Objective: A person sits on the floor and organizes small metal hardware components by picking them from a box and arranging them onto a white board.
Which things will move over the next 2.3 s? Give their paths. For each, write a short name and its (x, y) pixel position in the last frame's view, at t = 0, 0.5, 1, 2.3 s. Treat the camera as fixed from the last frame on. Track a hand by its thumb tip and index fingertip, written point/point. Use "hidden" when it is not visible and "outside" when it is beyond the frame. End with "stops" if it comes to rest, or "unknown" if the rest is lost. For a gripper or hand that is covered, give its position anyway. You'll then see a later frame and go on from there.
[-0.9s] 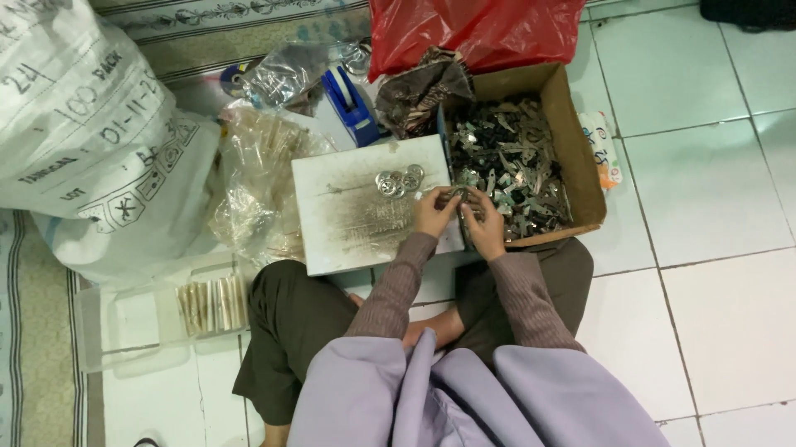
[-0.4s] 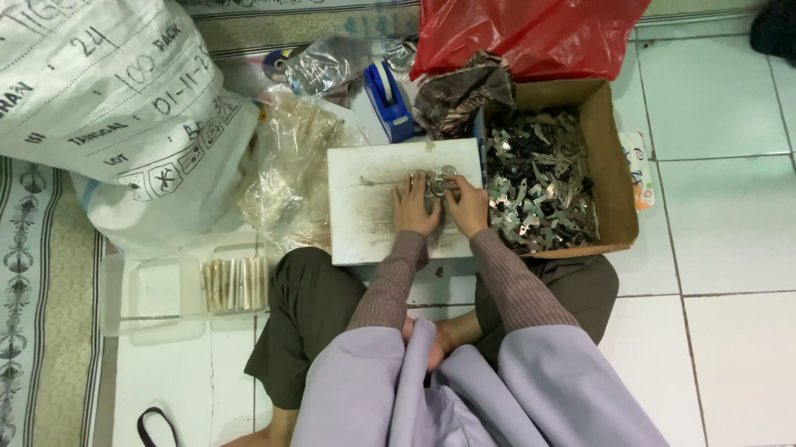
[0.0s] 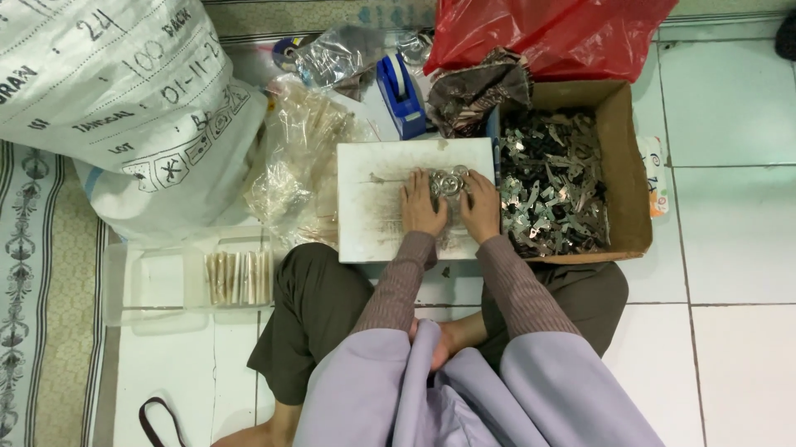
left hand: (443, 196)/(427, 170) (441, 191)/(425, 171) (553, 231)/(550, 184) (536, 214)/(526, 183)
right hand: (462, 191)/(462, 175) (468, 191)/(475, 168) (562, 227)/(593, 209) (566, 206)/(569, 183)

